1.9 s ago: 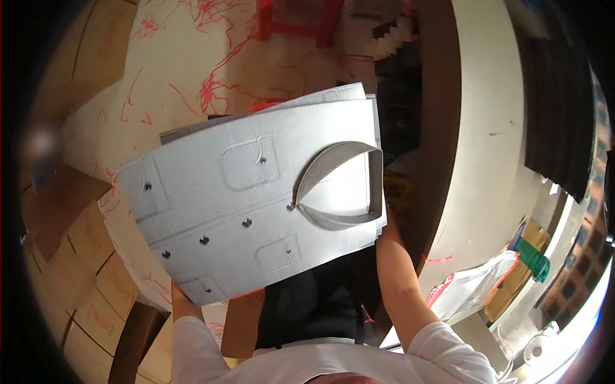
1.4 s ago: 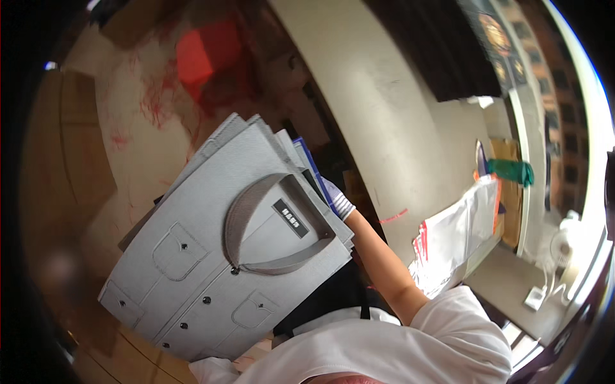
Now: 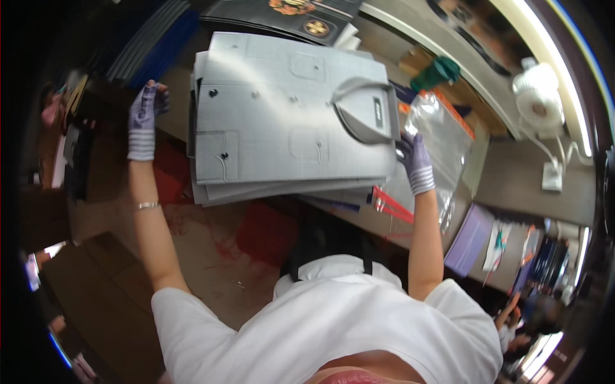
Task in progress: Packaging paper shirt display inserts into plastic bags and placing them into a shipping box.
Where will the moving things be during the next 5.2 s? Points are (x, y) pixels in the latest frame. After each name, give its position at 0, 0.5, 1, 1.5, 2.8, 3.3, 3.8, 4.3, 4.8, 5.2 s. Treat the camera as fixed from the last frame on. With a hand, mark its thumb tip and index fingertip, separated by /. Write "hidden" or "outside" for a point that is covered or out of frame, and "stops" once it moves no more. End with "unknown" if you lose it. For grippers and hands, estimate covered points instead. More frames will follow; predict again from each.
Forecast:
grey paper shirt: (293, 106) (322, 116) (320, 122) (301, 101) (445, 261) (444, 264) (458, 287) (447, 289) (437, 281) (427, 280)
clear plastic bag with orange header: (432, 154) (432, 154) (432, 154) (432, 154) (432, 154) (432, 154) (432, 154) (430, 177) (436, 161) (435, 160)
left hand: (172, 79)/(181, 84) (217, 93)/(213, 86) (237, 87)/(230, 71) (312, 66)/(307, 36) (424, 255)/(422, 246) (429, 258)/(429, 249) (410, 233)/(413, 228) (406, 200)/(406, 199) (414, 189)/(411, 189) (417, 177)/(415, 179)
right hand: (417, 137)/(402, 135) (422, 167)/(439, 144) (403, 157)/(425, 142) (402, 217)/(400, 203) (469, 257)/(492, 259) (485, 279)/(492, 268) (434, 324)/(441, 323) (421, 326)/(427, 327) (417, 337)/(420, 332) (411, 325)/(428, 316)

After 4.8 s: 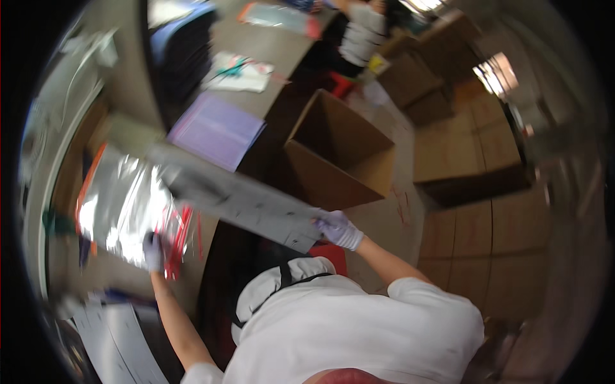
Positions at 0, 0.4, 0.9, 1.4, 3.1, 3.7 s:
grey paper shirt: (240, 202) (235, 228) (225, 228) (273, 208) (232, 203) (214, 213)
clear plastic bag with orange header: (130, 206) (134, 200) (137, 204) (131, 225) (131, 224) (136, 200)
left hand: (158, 230)/(161, 232) (149, 225)/(152, 226) (153, 222)/(155, 226) (144, 214)/(141, 213) (174, 261)/(170, 260) (162, 233)/(162, 231)
right hand: (315, 223)/(309, 216) (294, 238)/(278, 225) (284, 238)/(275, 226) (336, 190)/(328, 183) (286, 193)/(280, 191) (225, 161)/(227, 156)

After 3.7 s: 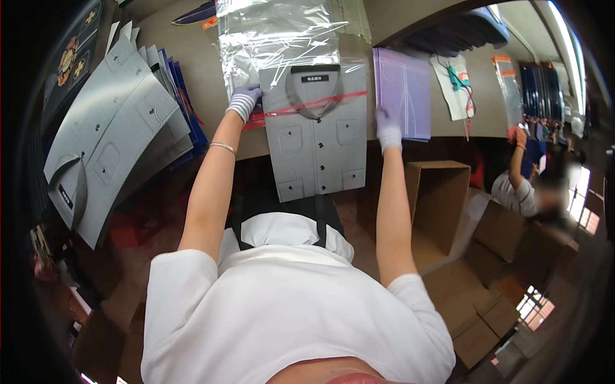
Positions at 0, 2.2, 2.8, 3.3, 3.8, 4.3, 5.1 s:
grey paper shirt: (317, 130) (310, 70) (301, 107) (310, 104) (297, 114) (294, 87) (307, 79)
clear plastic bag with orange header: (288, 48) (312, 63) (300, 100) (309, 102) (297, 111) (293, 80) (308, 70)
purple paper trousers: (404, 94) (358, 170) (292, 88) (308, 93) (302, 99) (293, 75) (294, 67)
left hand: (263, 88)/(264, 87) (323, 110)/(321, 107) (281, 128)/(282, 127) (258, 163)/(265, 166) (250, 157)/(258, 162) (220, 139)/(241, 131) (306, 95)/(310, 99)
right hand: (374, 114)/(377, 112) (357, 215)/(351, 221) (310, 158)/(308, 153) (272, 172)/(274, 169) (437, 204)/(441, 204) (318, 149)/(313, 150) (465, 96)/(469, 95)

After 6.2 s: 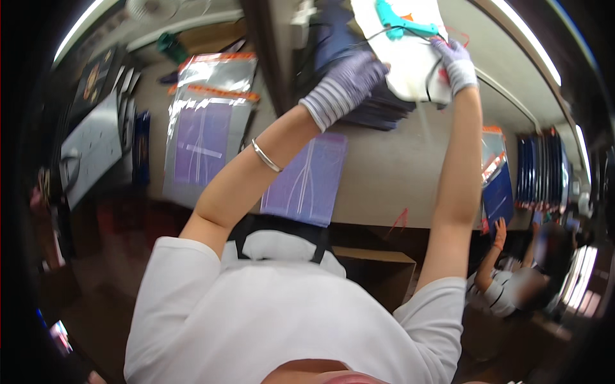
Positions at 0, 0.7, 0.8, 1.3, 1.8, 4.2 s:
grey paper shirt: (207, 149) (204, 151) (203, 153) (404, 226) (373, 198) (366, 201)
clear plastic bag with orange header: (208, 144) (205, 144) (204, 147) (405, 221) (374, 190) (369, 195)
teal glue gun on white pad: (406, 34) (389, 68) (389, 68) (389, 68) (389, 68) hidden
grey paper shirt: (91, 149) (91, 149) (91, 149) (91, 149) (91, 156) (195, 230)
clear plastic bag with orange header: (216, 77) (216, 77) (216, 77) (216, 77) (216, 77) (204, 128)
left hand: (392, 79)/(389, 81) (179, 168)/(177, 159) (173, 167)/(173, 160) (169, 187)/(170, 179) (114, 164)/(109, 150) (184, 158)/(183, 153)
right hand: (437, 49)/(443, 48) (223, 150)/(235, 148) (214, 154)/(224, 150) (403, 227)/(411, 211) (336, 175)/(344, 162) (245, 275)/(251, 269)

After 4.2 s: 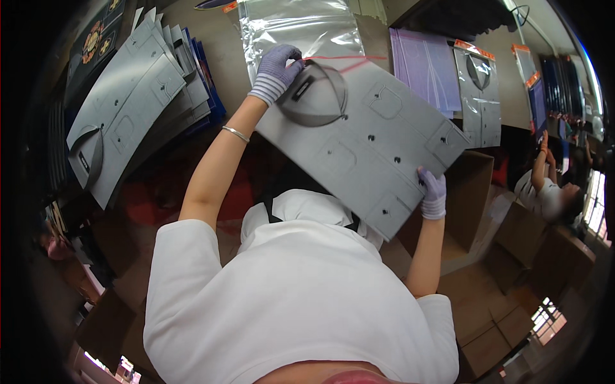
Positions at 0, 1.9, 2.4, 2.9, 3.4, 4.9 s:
grey paper shirt: (360, 139) (336, 105) (344, 94) (324, 101) (323, 99) (361, 100)
clear plastic bag with orange header: (303, 34) (304, 35) (332, 58) (305, 53) (308, 56) (359, 77)
left hand: (301, 62)/(298, 56) (286, 70)/(280, 73) (297, 125)/(295, 123) (250, 83)/(250, 87) (263, 86)/(255, 84) (305, 62)/(303, 62)
right hand: (417, 178)/(420, 170) (394, 80)/(393, 79) (401, 120)/(401, 117) (377, 66)/(375, 61) (368, 68)/(370, 65) (412, 92)/(410, 87)

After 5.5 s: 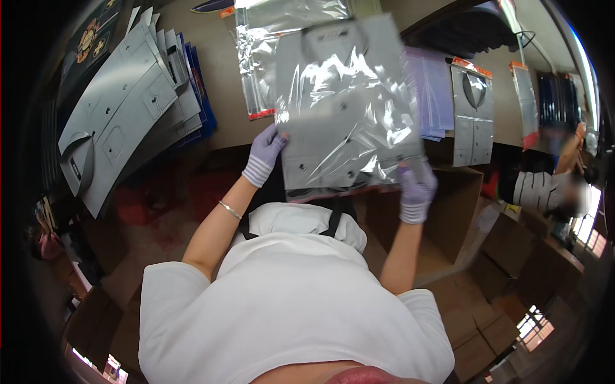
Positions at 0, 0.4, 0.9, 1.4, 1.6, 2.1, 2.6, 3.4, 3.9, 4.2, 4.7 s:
grey paper shirt: (346, 110) (303, 46) (300, 57) (317, 46) (314, 54) (314, 70) (300, 82) (290, 86) (289, 68) (331, 76) (510, 135)
clear plastic bag with orange header: (344, 104) (302, 42) (298, 52) (316, 41) (312, 50) (312, 65) (298, 78) (288, 82) (288, 62) (330, 68) (508, 137)
purple paper trousers: (430, 93) (430, 93) (421, 92) (397, 133) (376, 124) (305, 57) (286, 71) (281, 75) (285, 55) (319, 59) (507, 145)
left hand: (285, 133)/(290, 126) (305, 143)/(311, 143) (306, 100)/(307, 91) (330, 78)/(331, 77) (336, 87)/(335, 83) (319, 110)/(318, 106) (266, 149)/(278, 152) (263, 146)/(276, 151) (225, 124)/(237, 114) (216, 130)/(230, 120) (217, 134)/(226, 127)
right hand: (402, 164)/(407, 151) (295, 111)/(291, 98) (411, 121)/(408, 142) (381, 185)/(377, 189) (351, 175)/(345, 175) (309, 108)/(306, 102) (290, 154)/(289, 146) (410, 188)/(412, 188) (352, 78)/(350, 80) (366, 78)/(375, 66) (483, 119)/(484, 118)

